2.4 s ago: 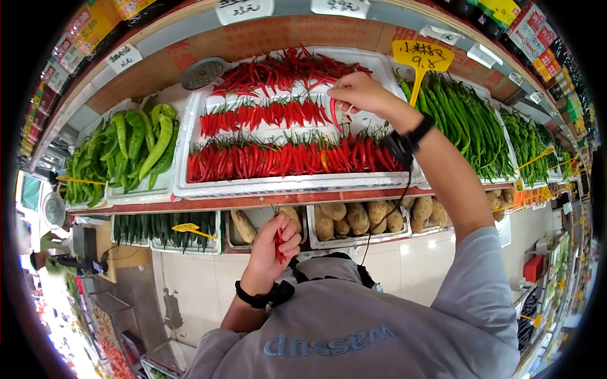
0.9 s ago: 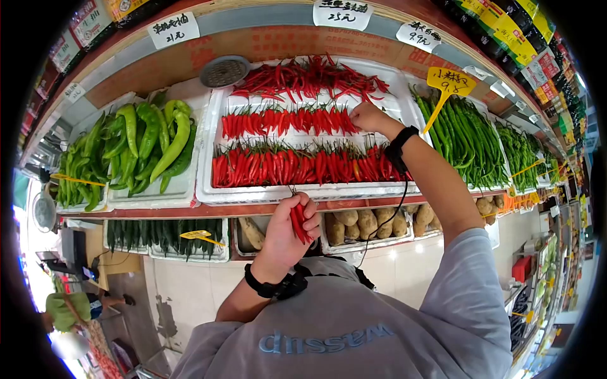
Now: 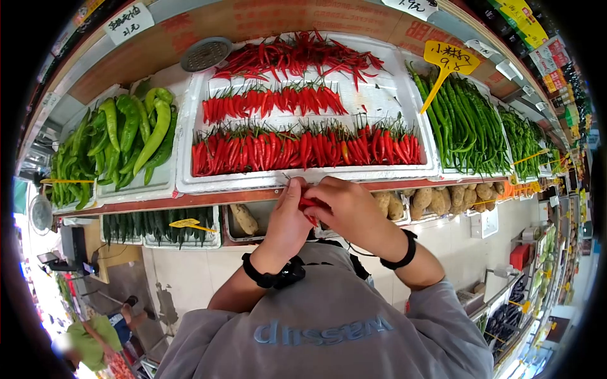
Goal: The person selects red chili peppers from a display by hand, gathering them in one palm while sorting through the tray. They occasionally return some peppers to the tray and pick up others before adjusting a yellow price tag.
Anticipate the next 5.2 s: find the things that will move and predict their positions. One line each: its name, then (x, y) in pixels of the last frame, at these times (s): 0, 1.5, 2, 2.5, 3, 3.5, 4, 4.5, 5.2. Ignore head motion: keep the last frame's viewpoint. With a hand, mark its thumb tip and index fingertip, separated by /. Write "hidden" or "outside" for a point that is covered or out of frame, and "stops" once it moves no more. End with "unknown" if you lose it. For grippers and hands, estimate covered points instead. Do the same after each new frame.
bunch of red chili peppers: (309, 208) (295, 202) (310, 197) (312, 202) (297, 211) (299, 202) (310, 202) (297, 205) (312, 201)
left hand: (290, 179)/(310, 181) (291, 182)/(302, 179) (300, 179)/(305, 172) (302, 187)/(307, 174) (294, 192)/(298, 176) (292, 184)/(298, 174) (303, 177)/(310, 159) (291, 181)/(298, 164) (300, 180)/(312, 157)
right hand: (312, 212)/(313, 196) (339, 98)/(346, 100) (350, 147)/(353, 141) (333, 197)/(331, 189) (349, 93)/(358, 97) (339, 100)/(340, 101) (346, 124)/(345, 123) (347, 98)/(354, 102) (316, 186)/(318, 177)

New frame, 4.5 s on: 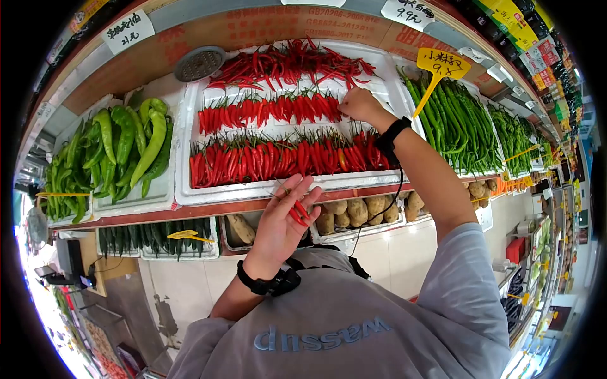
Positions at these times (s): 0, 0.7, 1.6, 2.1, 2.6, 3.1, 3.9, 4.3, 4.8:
bunch of red chili peppers: (299, 213) (313, 209) (295, 217) (310, 192) (344, 104) (342, 107) hidden hidden hidden
left hand: (292, 190)/(297, 173) (300, 189)/(312, 166) (282, 193)/(299, 173) (283, 172)/(316, 153) (272, 198)/(294, 185) (278, 199)/(294, 192) (260, 200)/(269, 199) (265, 199)/(275, 200) (266, 200)/(274, 201)
right hand: (341, 105)/(348, 109) (317, 194)/(319, 185) (334, 93)/(348, 99) (320, 198)/(322, 187) (343, 101)/(353, 106) (347, 101)/(352, 109) (355, 81)/(356, 80) (369, 76)/(372, 79) (360, 74)/(370, 77)

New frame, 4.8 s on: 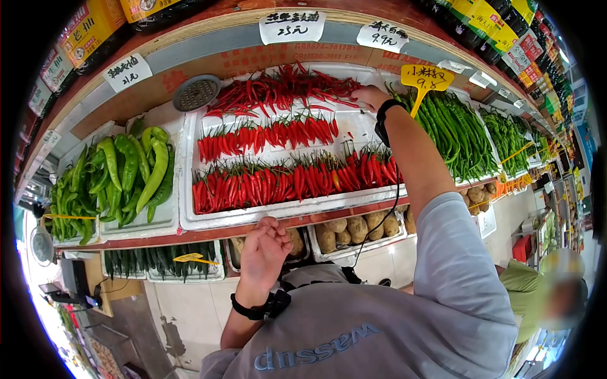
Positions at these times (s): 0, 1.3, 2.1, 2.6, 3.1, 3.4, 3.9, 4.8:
bunch of red chili peppers: hidden (303, 225) (278, 247) (256, 252) (278, 239) (249, 238) (205, 261) (255, 234)
left hand: (265, 224)/(273, 224) (275, 203)/(290, 198) (272, 219)/(275, 214) (252, 221)/(254, 216) (251, 203)/(265, 198) (229, 205)/(235, 213) (192, 227)/(194, 228) (219, 208)/(239, 197)
right hand: (350, 94)/(360, 97) (320, 224)/(319, 205) (335, 118)/(330, 115) (323, 107)/(325, 102) (293, 199)/(295, 190) (245, 189)/(259, 183) (236, 114)/(237, 103) (245, 228)/(247, 215)

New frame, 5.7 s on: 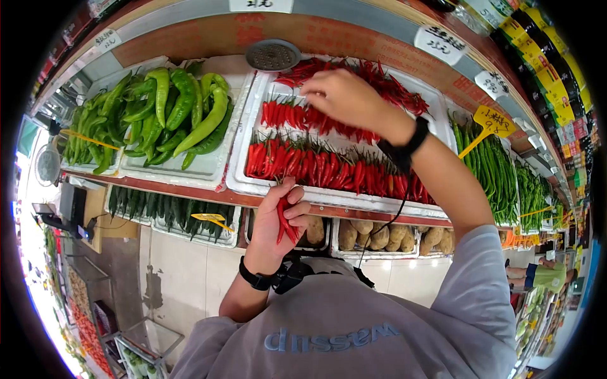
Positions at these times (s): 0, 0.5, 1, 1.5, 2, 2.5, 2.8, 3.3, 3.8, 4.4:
bunch of red chili peppers: (285, 221) (242, 214) (254, 208) (341, 243) (344, 234) (351, 234) (359, 230) (364, 239) (344, 236) (344, 236)
red chili pepper: hidden hidden (317, 79) (377, 235) (402, 132) hidden hidden hidden hidden hidden
left hand: (286, 181)/(291, 180) (244, 180)/(246, 176) (256, 171)/(262, 170) (359, 215)/(375, 214) (357, 210)/(367, 209) (364, 209)/(371, 209) (362, 195)/(372, 196) (375, 201)/(372, 198) (354, 199)/(355, 201) (350, 198)/(354, 205)
right hand: (311, 95)/(304, 90) (291, 86)/(295, 79) (326, 72)/(319, 66) (391, 222)/(377, 212) (410, 127)/(405, 124) (418, 122)/(415, 118) (420, 141)/(420, 142) (388, 219)/(385, 207) (407, 133)/(410, 138) (411, 130)/(408, 133)

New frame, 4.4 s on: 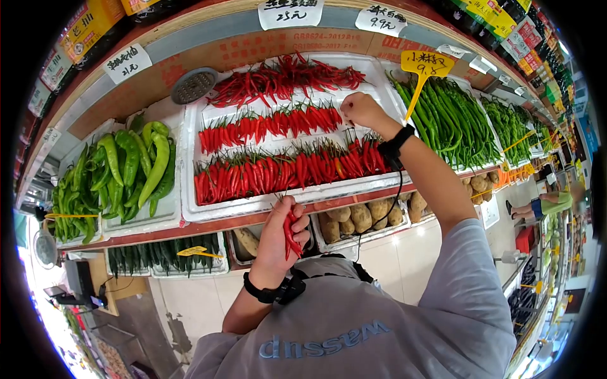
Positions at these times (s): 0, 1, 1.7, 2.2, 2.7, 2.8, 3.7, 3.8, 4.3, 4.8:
bunch of red chili peppers: (291, 235) (295, 216) (291, 214) (292, 223) (282, 233) (281, 233) (288, 233) (289, 233) (289, 229) (296, 223)
left hand: (285, 197)/(292, 202) (262, 204)/(287, 194) (280, 204)/(287, 190) (277, 191)/(284, 190) (271, 199)/(279, 200) (270, 201)/(279, 201) unknown
right hand: (345, 105)/(345, 109) (305, 230)/(312, 220) (301, 222)/(299, 194) (337, 178)/(333, 167) (340, 101)/(349, 110) (338, 106)/(349, 115) (343, 111)/(349, 116) (345, 111)/(351, 116) (349, 110)/(350, 115) (352, 104)/(352, 105)

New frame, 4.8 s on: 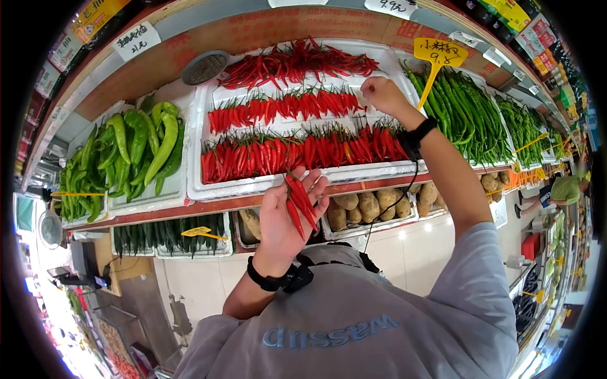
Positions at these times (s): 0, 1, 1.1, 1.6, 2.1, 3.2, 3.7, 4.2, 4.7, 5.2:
bunch of red chili peppers: (300, 204) (315, 201) (315, 200) (298, 203) (305, 205) (300, 189) (342, 139) (367, 103) stops
left hand: (285, 181)/(303, 167) (301, 167)/(316, 155) (303, 164)/(318, 154) (288, 168)/(304, 159) (294, 169)/(308, 163) (279, 168)/(295, 152) (299, 165)/(314, 147) (280, 175)/(292, 165) (291, 177)/(301, 169) (292, 180)/(303, 174)
right hand: (364, 90)/(364, 91) (315, 175)/(320, 172) (323, 156)/(325, 158) (358, 94)/(367, 101) (359, 94)/(369, 103) (308, 200)/(318, 183) (341, 139)/(339, 132) (362, 94)/(375, 103) (366, 95)/(373, 102) (363, 89)/(367, 92)

